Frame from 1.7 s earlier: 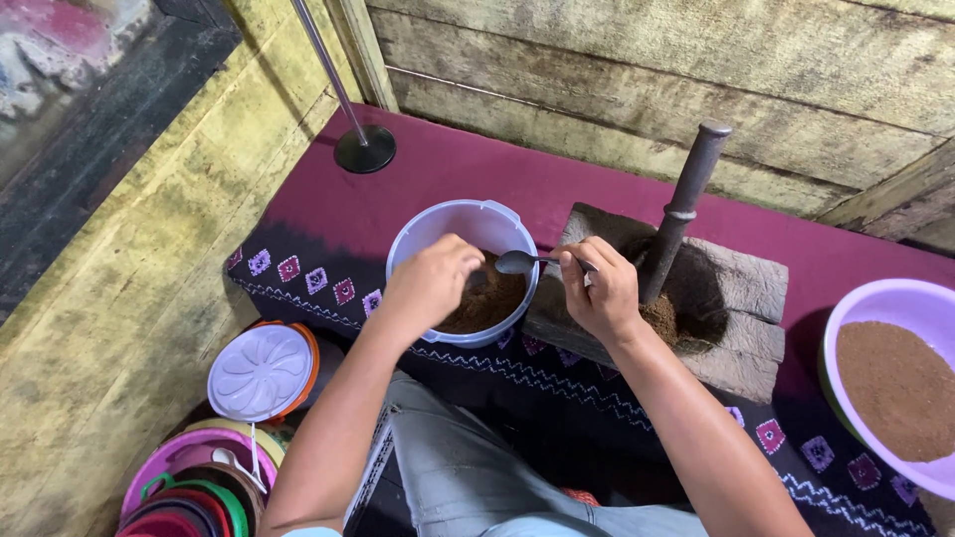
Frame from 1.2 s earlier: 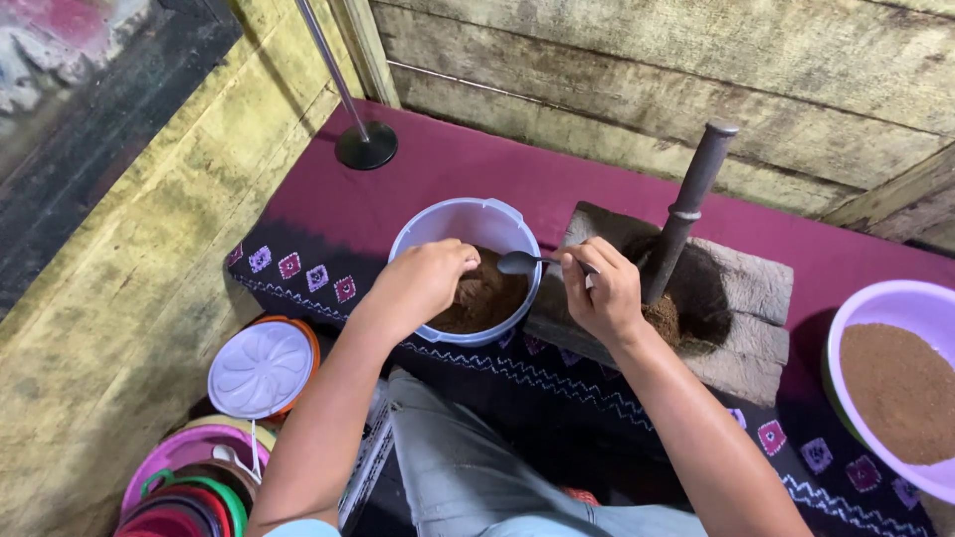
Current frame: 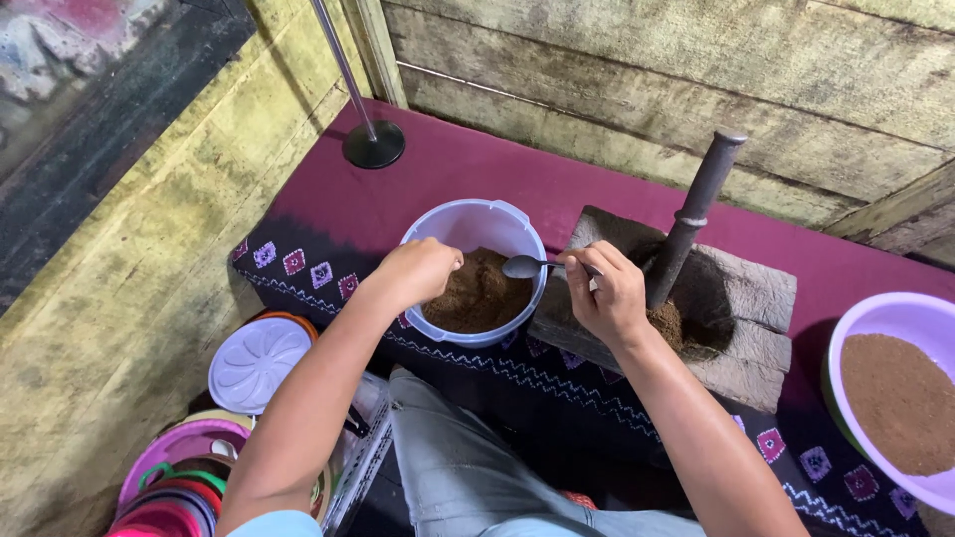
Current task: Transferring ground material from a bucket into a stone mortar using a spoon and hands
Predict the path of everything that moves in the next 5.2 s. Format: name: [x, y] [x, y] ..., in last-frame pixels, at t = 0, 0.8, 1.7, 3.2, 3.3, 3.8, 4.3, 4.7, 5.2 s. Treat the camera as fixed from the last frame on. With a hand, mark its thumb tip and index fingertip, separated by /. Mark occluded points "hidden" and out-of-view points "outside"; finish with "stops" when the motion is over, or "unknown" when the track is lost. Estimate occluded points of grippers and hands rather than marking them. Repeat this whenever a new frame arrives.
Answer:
metal spoon with dark bowl: [543, 264] [544, 265] [536, 263] [521, 284] [513, 291] [507, 295] [499, 287] [506, 270] [516, 259]
left hand: [451, 263]/[453, 270] [484, 239]/[483, 246] [434, 282]/[428, 289] [414, 261]/[403, 236] [407, 261]/[394, 231] [408, 264]/[397, 238] [406, 262]/[398, 236] [403, 276]/[421, 259] [414, 256]/[430, 234]
right hand: [570, 254]/[559, 258] [570, 253]/[559, 258] [555, 255]/[549, 259] [534, 277]/[533, 271] [522, 286]/[519, 283] [497, 289]/[500, 294] [503, 275]/[503, 281] [515, 254]/[513, 260] [533, 231]/[528, 242]

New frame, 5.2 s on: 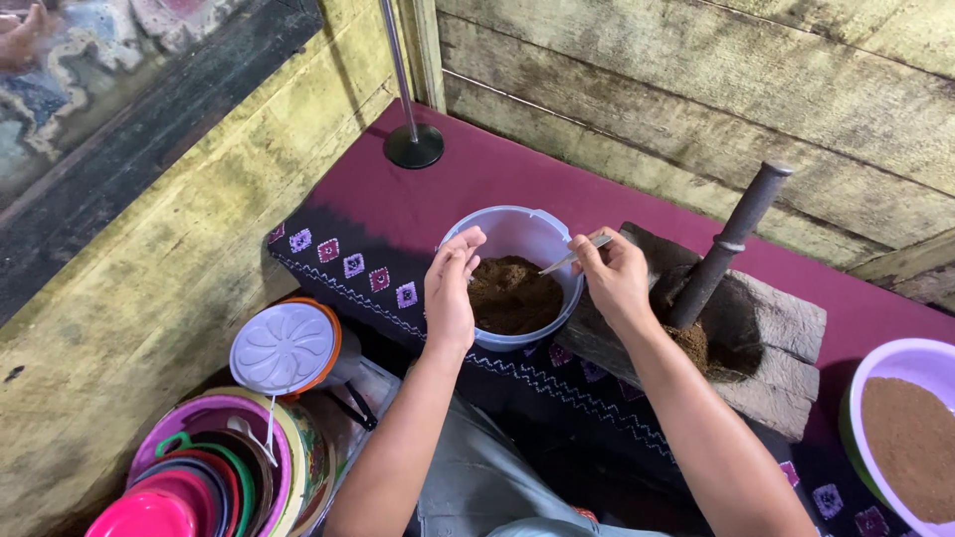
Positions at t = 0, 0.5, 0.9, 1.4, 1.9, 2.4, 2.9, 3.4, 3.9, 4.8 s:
metal spoon with dark bowl: [558, 264] [556, 243] [553, 246] [660, 279] [786, 338] [719, 364] [707, 357] [736, 351] [733, 362] [690, 308]
left hand: [460, 251]/[476, 232] [450, 245]/[483, 219] [448, 249]/[502, 224] [529, 241]/[583, 225] [703, 273]/[720, 270] [673, 264]/[691, 268] [671, 293]/[677, 297] [674, 294]/[681, 303] [678, 296]/[683, 302] [666, 286]/[681, 294]
right hand: [578, 239]/[571, 249] [580, 205]/[574, 225] [579, 204]/[574, 224] [712, 240]/[699, 253] [839, 319]/[825, 325] [725, 379]/[721, 375] [726, 367]/[719, 367] [780, 350]/[772, 348] [750, 361]/[746, 363] [705, 333]/[698, 327]

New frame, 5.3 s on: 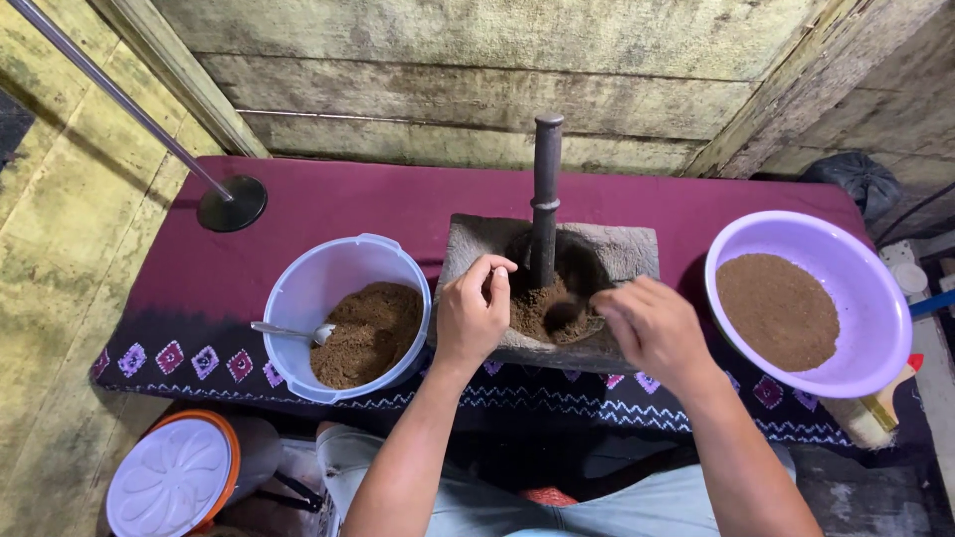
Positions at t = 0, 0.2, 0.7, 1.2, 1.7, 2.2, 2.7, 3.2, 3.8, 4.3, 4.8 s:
metal spoon with dark bowl: [582, 307] [597, 284] [576, 294] [571, 326] [587, 296] [564, 303] [543, 286] [532, 289] [584, 326] [593, 288] [584, 293]
right hand: [599, 309]/[595, 310] [603, 282]/[604, 280] [595, 311]/[585, 309] [586, 324]/[581, 328] [598, 310]/[595, 303] [583, 306]/[577, 306] [573, 303]/[559, 301] [550, 312]/[546, 305] [608, 323]/[597, 328] [599, 293]/[602, 292] [591, 299]/[591, 292]

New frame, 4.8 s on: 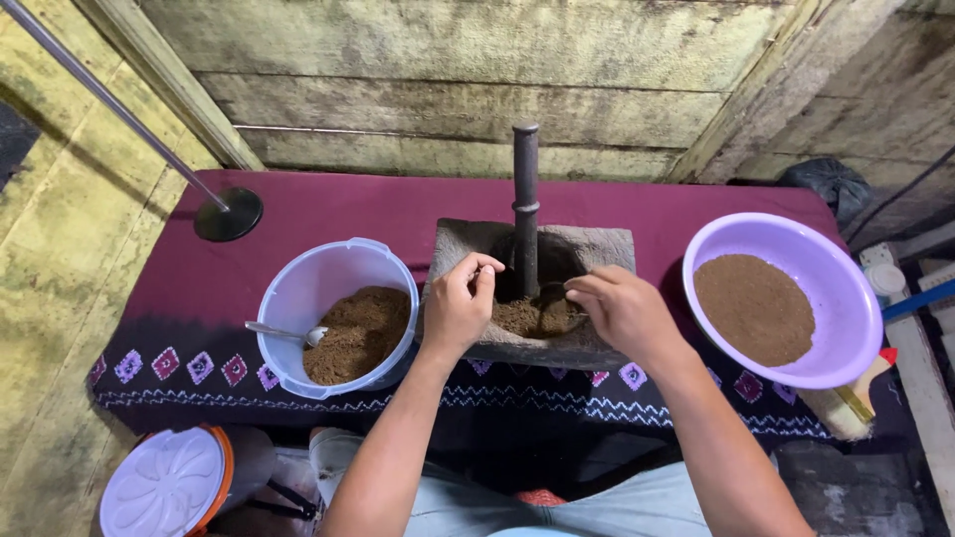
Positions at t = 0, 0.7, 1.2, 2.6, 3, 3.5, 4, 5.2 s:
metal spoon with dark bowl: [564, 289] [517, 265] [506, 261] [559, 305] [580, 271] [557, 318] [523, 280] [532, 272]
right hand: [570, 295]/[570, 289] [530, 287]/[526, 282] [523, 280]/[515, 274] [584, 294]/[564, 300] [589, 265]/[585, 265] [556, 318]/[559, 316] [520, 269]/[521, 277] [527, 271]/[527, 271]

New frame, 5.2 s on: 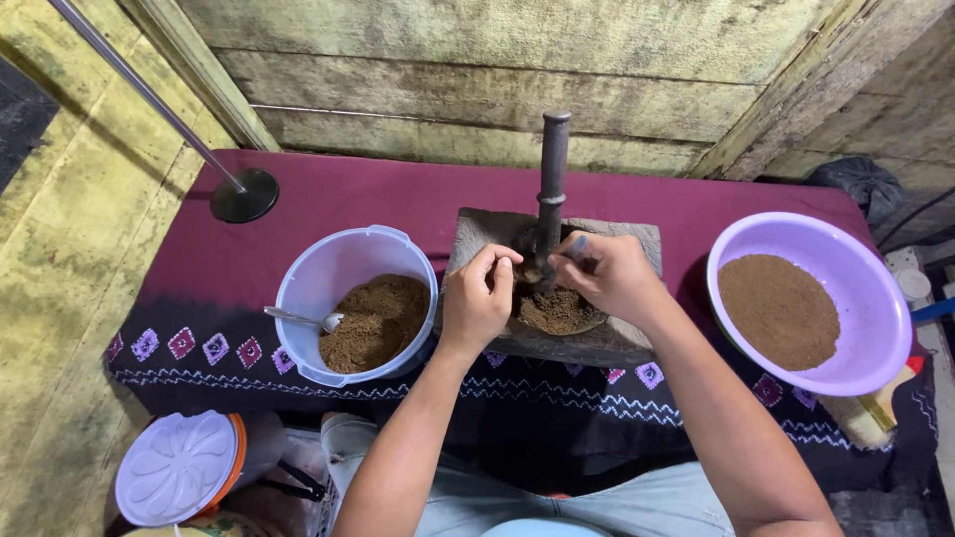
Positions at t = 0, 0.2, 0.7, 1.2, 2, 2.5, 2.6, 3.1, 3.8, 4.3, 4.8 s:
metal spoon with dark bowl: [557, 267] [544, 266] [602, 272] [592, 297] [603, 284] [588, 304] [580, 294] [570, 310] [576, 284] [567, 281] [564, 295]
shiny silver spoon: [303, 319] [303, 319] [303, 319] [303, 319] [303, 319] [303, 319] [303, 319] [303, 319] [303, 319] [303, 319] [333, 321]
left hand: [503, 264]/[519, 267] [503, 264]/[519, 267] [503, 264]/[521, 268] [504, 264]/[519, 269] [504, 264]/[519, 269] [504, 264]/[519, 268] [503, 264]/[518, 269] [501, 265]/[518, 271] [461, 255]/[490, 258] [270, 295]/[255, 287] [354, 315]/[343, 298]
right hand: [552, 266]/[552, 266] [540, 264]/[526, 259] [607, 265]/[597, 266] [591, 295]/[593, 295] [597, 284]/[601, 286] [583, 291]/[593, 299] [582, 281]/[579, 290] [562, 295]/[572, 311] [605, 295]/[590, 293] [594, 298]/[570, 290] [584, 305]/[564, 296]

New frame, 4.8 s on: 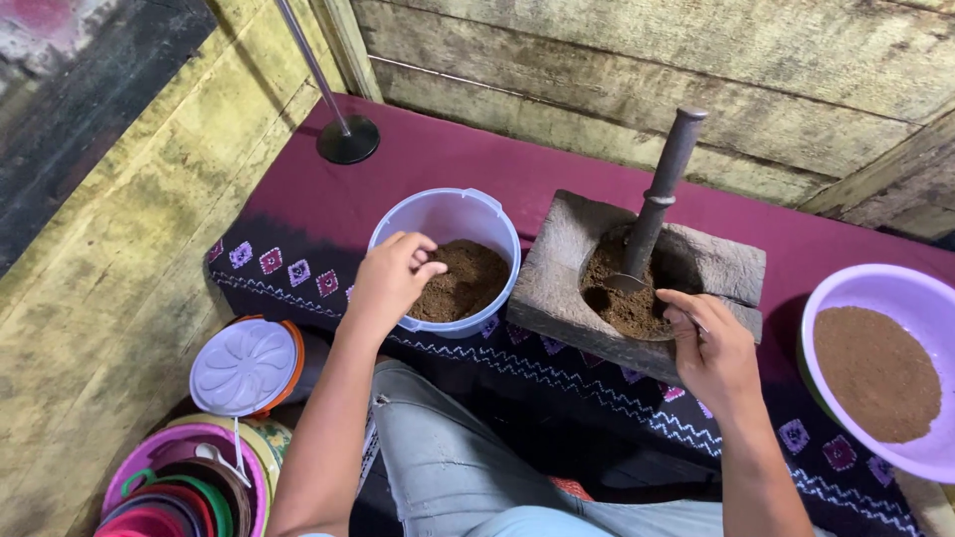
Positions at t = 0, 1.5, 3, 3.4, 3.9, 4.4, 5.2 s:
metal spoon with dark bowl: [657, 295] [658, 286] [482, 247] [493, 241] [494, 246] stops
shiny silver spoon: [422, 268] [414, 272] [412, 278] [421, 271] [430, 264] [438, 257] [434, 283]
left hand: [441, 268]/[435, 250] [410, 249]/[411, 265] [421, 266]/[410, 281] [431, 240]/[428, 246] [444, 247]/[437, 250] [446, 253]/[446, 260] [441, 232]/[431, 271]
right hand: [676, 311]/[657, 297] [696, 296]/[683, 284] [490, 260]/[484, 262] [497, 244]/[494, 239] stops

